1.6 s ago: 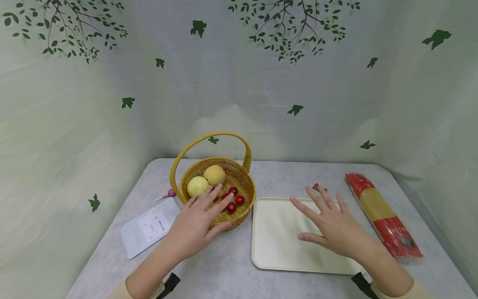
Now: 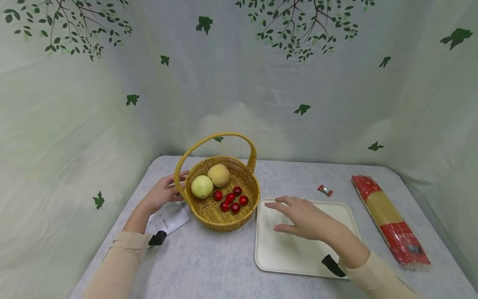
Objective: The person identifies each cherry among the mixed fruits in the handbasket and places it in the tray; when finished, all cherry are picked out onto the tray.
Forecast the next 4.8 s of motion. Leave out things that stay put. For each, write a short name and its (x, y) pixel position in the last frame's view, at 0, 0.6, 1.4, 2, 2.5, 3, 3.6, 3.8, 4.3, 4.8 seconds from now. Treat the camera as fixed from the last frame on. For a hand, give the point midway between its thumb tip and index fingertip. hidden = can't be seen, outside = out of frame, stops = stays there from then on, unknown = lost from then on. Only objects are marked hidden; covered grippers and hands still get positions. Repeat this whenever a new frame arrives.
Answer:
dark red cherry: (237, 191) (237, 191) (237, 191) (235, 192) (235, 189) (236, 188) (244, 186) (251, 187) (276, 195) (278, 210)
right hand: (264, 216) (235, 198) (225, 194) (226, 195) (228, 192) (228, 190) (234, 189) (241, 190) (266, 198) (269, 211)

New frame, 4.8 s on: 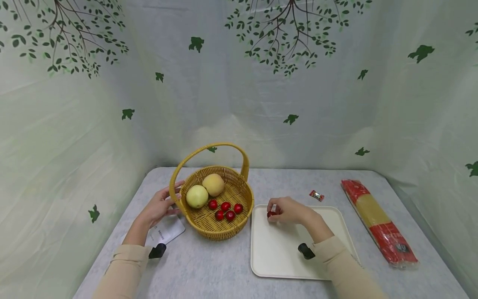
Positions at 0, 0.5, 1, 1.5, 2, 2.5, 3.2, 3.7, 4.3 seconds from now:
dark red cherry: (270, 214) (263, 219) stops
right hand: (262, 216) (255, 221) (251, 218) (254, 218) (245, 202) (226, 206) (228, 211) (228, 209) (227, 206)

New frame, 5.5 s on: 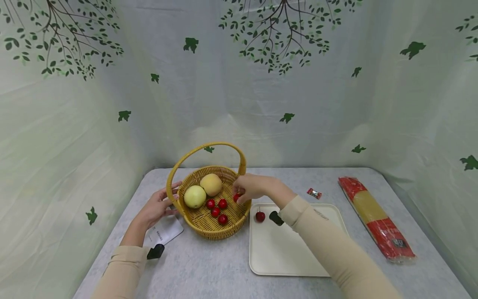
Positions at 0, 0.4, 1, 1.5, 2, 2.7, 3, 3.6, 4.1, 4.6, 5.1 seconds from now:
red cherry: (238, 198) (243, 195) (265, 197) (278, 207) (277, 213) (273, 215) (273, 216) (273, 217) (273, 216) (273, 216) hidden
right hand: (230, 201) (236, 200) (256, 201) (269, 210) (268, 216) (264, 218) (264, 218) (265, 219) (253, 201) (223, 198) (216, 199)

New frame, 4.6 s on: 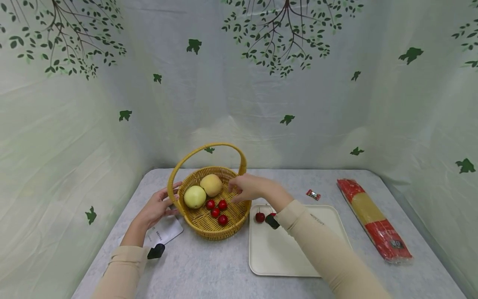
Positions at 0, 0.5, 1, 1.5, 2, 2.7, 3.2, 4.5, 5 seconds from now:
red cherry: (223, 205) (223, 205) (223, 205) (223, 205) (223, 205) (222, 204) hidden (260, 193) (279, 200)
right hand: (224, 199) (216, 199) (212, 199) (211, 200) (211, 203) (211, 205) (212, 202) (252, 197) (271, 204)

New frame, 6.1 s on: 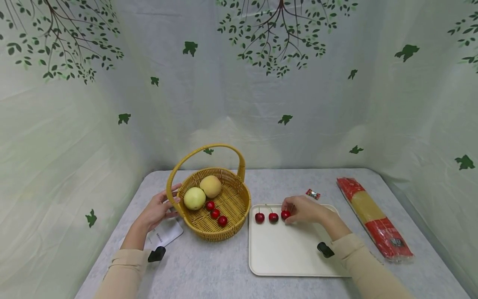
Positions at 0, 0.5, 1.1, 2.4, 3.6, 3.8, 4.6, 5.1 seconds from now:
right hand: (277, 217) (276, 219) (276, 213) (206, 200) (199, 207) (199, 208) (204, 208) (210, 203)

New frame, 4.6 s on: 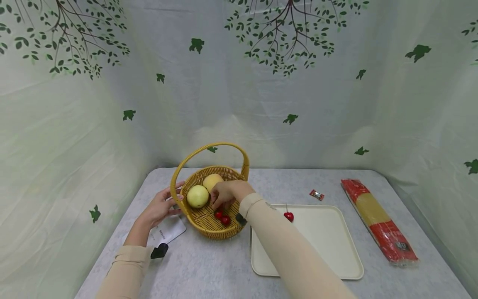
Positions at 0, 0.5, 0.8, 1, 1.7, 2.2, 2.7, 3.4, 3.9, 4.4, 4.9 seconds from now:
red cherry: hidden hidden hidden (228, 195) (235, 194) (243, 192) (258, 190) (285, 192) (300, 203) (301, 213) (302, 215)
right hand: (208, 206) (214, 202) (218, 200) (222, 200) (227, 198) (234, 196) (249, 194) (277, 197) (291, 207) (292, 216) (294, 217)

